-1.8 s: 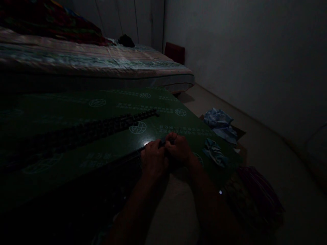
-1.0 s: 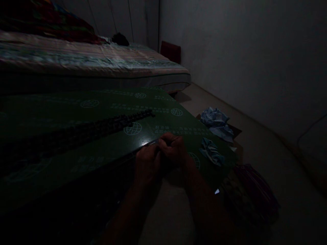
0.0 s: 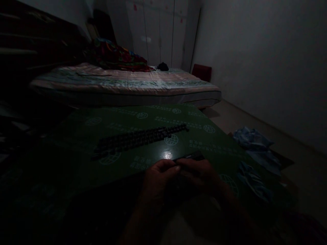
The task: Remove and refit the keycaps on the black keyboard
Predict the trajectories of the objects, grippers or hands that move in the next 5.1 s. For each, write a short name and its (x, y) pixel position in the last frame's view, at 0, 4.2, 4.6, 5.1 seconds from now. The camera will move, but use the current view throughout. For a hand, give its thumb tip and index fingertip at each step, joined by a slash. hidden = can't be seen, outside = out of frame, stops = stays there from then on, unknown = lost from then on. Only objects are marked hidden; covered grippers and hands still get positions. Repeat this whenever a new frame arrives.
right hand: (183, 172)/(175, 168) (205, 127)/(197, 138) (221, 146)/(213, 154) (207, 159)/(209, 163)

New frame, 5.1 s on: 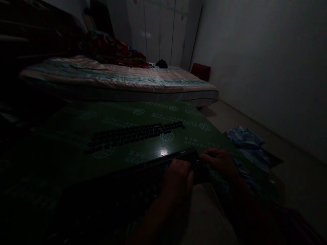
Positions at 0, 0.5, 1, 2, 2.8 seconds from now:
black keycap: hidden hidden hidden (211, 158) (174, 162)
left hand: (190, 173)/(192, 171) (193, 167)/(194, 162) (197, 162)/(197, 160) (199, 163)/(199, 161) (174, 166)/(171, 164)
right hand: (200, 155)/(201, 159) (198, 157)/(201, 162) (198, 156)/(200, 160) (203, 155)/(204, 163) (183, 172)/(173, 163)

